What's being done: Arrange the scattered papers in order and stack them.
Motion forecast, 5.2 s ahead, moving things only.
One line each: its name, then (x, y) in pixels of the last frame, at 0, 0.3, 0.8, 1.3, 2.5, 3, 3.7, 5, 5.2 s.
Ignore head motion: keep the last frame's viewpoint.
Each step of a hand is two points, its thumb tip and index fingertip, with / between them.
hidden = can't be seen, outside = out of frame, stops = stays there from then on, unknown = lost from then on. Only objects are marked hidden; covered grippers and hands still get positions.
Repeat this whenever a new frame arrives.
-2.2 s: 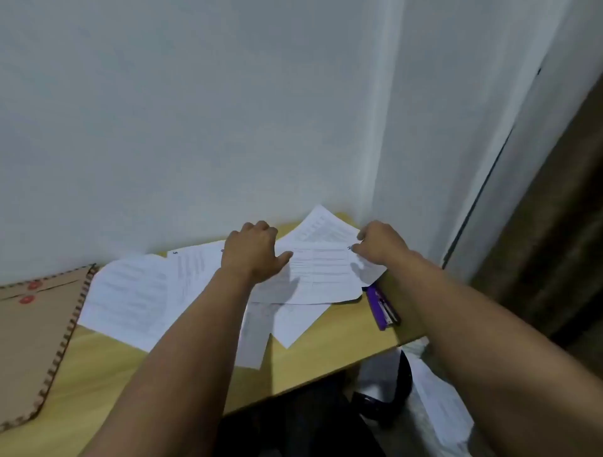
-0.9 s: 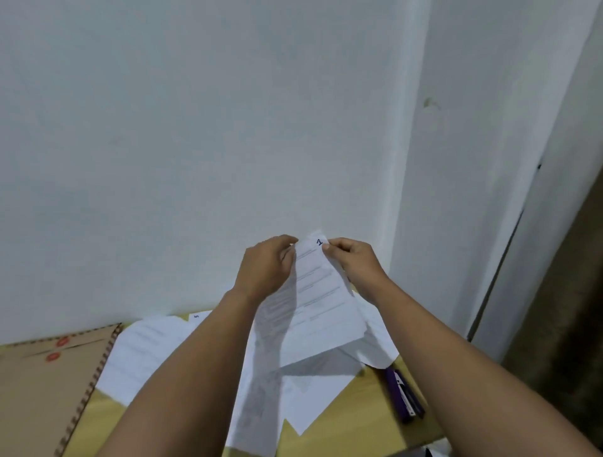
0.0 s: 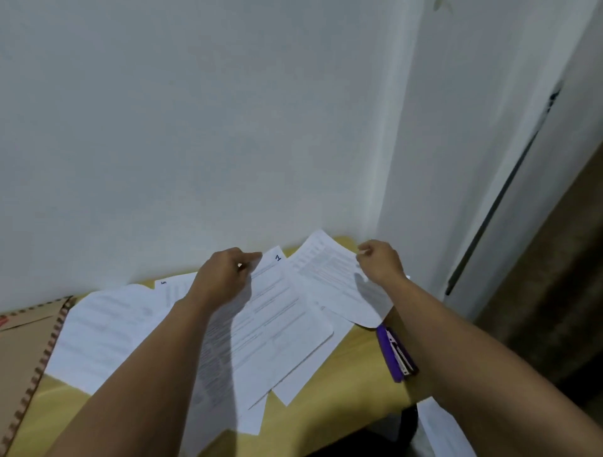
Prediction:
printed sheet numbered 1: (247, 344) (252, 342) (252, 313) (235, 286) (232, 295) (229, 293) (218, 334) (230, 344) (226, 340)
printed sheet numbered 2: (339, 281) (342, 282) (341, 265) (320, 236) hidden hidden hidden hidden hidden
printed sheet numbered 3: (316, 353) (316, 353) (316, 353) (316, 353) (316, 353) (316, 353) (316, 353) (303, 297) (293, 275)
left hand: (248, 263)/(264, 260) (259, 264)/(268, 258) (249, 238)/(266, 226) (218, 196)/(242, 177) (207, 201)/(226, 178) (216, 206)/(226, 180) (199, 230)/(219, 212) (219, 268)/(235, 257) (211, 260)/(227, 242)
right hand: (359, 258)/(358, 249) (401, 293)/(408, 282) (365, 214)/(364, 210) (288, 175)/(284, 173) (259, 198)/(254, 183) (262, 188)/(258, 178) (274, 213)/(262, 209) (301, 242)/(299, 243) (282, 225)/(280, 228)

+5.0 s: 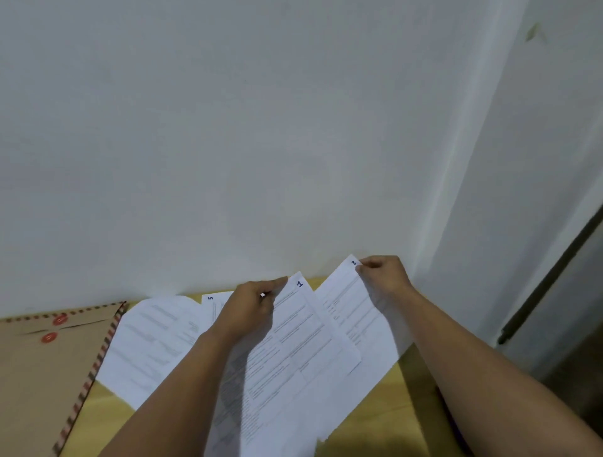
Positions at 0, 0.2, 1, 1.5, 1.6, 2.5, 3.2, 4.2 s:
printed sheet numbered 1: (278, 377) (276, 374) (281, 357) (283, 350) (283, 350) (261, 393) (243, 410) (241, 393)
printed sheet numbered 3: (358, 335) (359, 315) hidden hidden hidden hidden hidden hidden
printed sheet numbered 4: hidden hidden hidden hidden hidden hidden (276, 429) (238, 415)
left hand: (272, 293)/(288, 282) (267, 285)/(285, 267) (265, 266)/(290, 239) (266, 267)/(293, 237) (269, 265)/(294, 237) (250, 302)/(273, 290) (222, 330)/(245, 317) (216, 310)/(236, 286)
right hand: (354, 272)/(353, 274) (342, 254)/(338, 257) (322, 248)/(321, 264) (314, 237)/(305, 258) (313, 253)/(304, 259) (303, 296)/(292, 281) (293, 323)/(300, 298) (302, 288)/(297, 290)

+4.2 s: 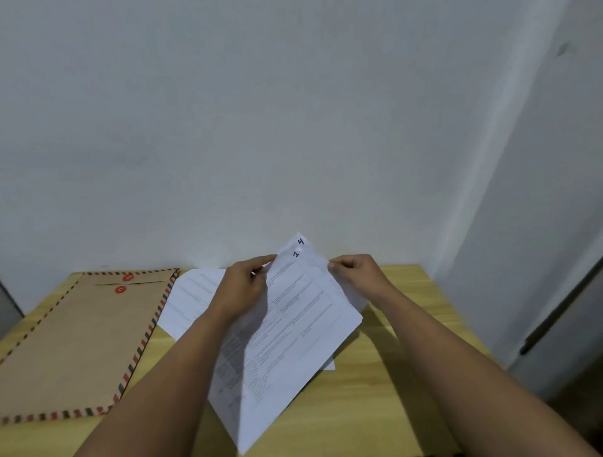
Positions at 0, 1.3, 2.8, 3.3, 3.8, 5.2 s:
printed sheet numbered 1: (275, 344) (272, 349) (272, 368) (267, 358) (275, 334) (269, 338)
printed sheet numbered 5: (329, 365) (329, 365) (322, 321) (331, 314) (313, 241) hidden
left hand: (259, 275)/(276, 258) (252, 286)/(272, 262) (255, 310)/(273, 291) (250, 294)/(272, 277) (254, 265)/(275, 243) (245, 274)/(259, 256)
right hand: (330, 266)/(326, 268) (314, 292)/(306, 276) (301, 305)/(308, 296) (316, 278)/(319, 282) (328, 255)/(324, 255) (313, 266)/(307, 252)

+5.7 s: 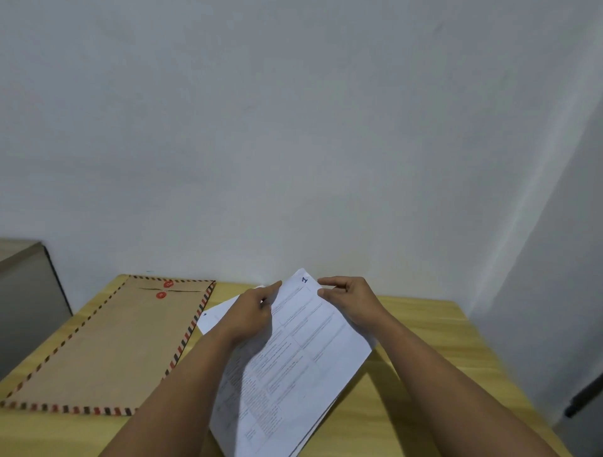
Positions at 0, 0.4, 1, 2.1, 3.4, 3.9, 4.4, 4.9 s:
printed sheet numbered 1: (285, 367) (248, 366) (227, 368) (313, 387) (311, 393) (322, 400) (329, 385) (338, 343)
printed sheet numbered 6: (217, 316) (217, 316) (282, 369) (386, 405) (387, 404) (411, 420) (424, 373) hidden
left hand: (262, 305)/(282, 297) (223, 313)/(243, 297) (215, 313)/(231, 298) (301, 319)/(321, 305) (302, 321)/(323, 307) (313, 325)/(334, 308) (312, 314)/(341, 296) (319, 281)/(340, 255)
right hand: (320, 293)/(318, 286) (288, 303)/(290, 296) (273, 309)/(281, 303) (414, 349)/(416, 342) (405, 343)/(403, 330) (405, 358)/(418, 367) (410, 322)/(406, 324) (397, 283)/(387, 283)

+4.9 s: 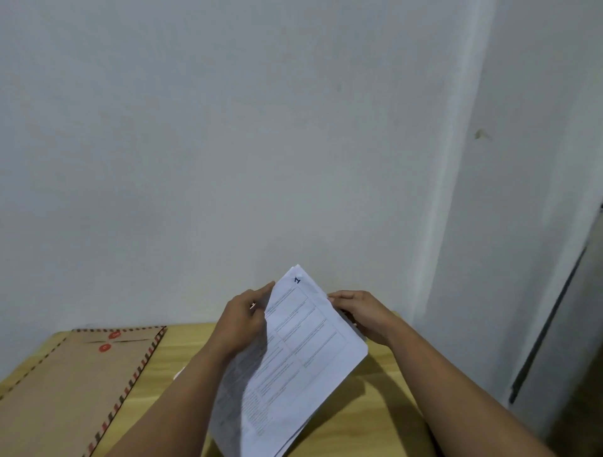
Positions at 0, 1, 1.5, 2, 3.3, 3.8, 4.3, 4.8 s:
printed sheet numbered 1: (281, 366) (285, 391) (253, 411) (233, 426) (262, 380) (267, 373) (277, 379) (286, 404)
printed sheet numbered 7: (319, 454) (319, 454) (319, 454) outside hidden hidden hidden hidden
left hand: (259, 308)/(276, 282) (260, 334)/(279, 307) (236, 351)/(261, 332) (228, 347)/(241, 334) (247, 316)/(261, 300) (255, 308)/(264, 290) (255, 319)/(275, 291) (277, 344)/(300, 323)
right hand: (330, 301)/(321, 302) (326, 331)/(321, 323) (326, 365)/(330, 353) (320, 389)/(322, 376) (298, 305)/(291, 306) (304, 299)/(295, 287) (311, 303)/(305, 286) (322, 331)/(315, 319)

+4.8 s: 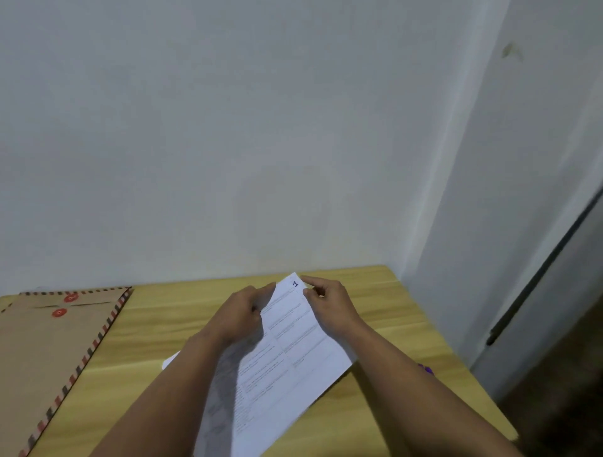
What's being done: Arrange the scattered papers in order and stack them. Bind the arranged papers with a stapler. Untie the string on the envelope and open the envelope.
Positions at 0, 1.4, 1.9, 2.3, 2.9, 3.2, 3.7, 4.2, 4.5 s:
printed sheet numbered 1: (267, 369) (264, 379) (264, 379) (264, 379) (265, 380) (265, 380) (267, 379) (284, 374) (266, 378)
purple stapler: (427, 370) (339, 321) (335, 319) (325, 318) (321, 314) (320, 314) (335, 312) (372, 338) (372, 338)
left hand: (256, 307)/(282, 283) (273, 334)/(282, 309) (274, 334)/(284, 314) (275, 333)/(285, 317) (276, 333)/(285, 313) (276, 333)/(286, 314) (274, 336)/(285, 313) (281, 331)/(290, 307) (109, 330)/(113, 312)
right hand: (307, 291)/(299, 278) (345, 330)/(354, 316) (327, 331)/(327, 318) (322, 330)/(317, 315) (315, 324)/(313, 315) (318, 322)/(316, 315) (332, 327)/(332, 317) (353, 328)/(361, 302) (222, 318)/(226, 298)

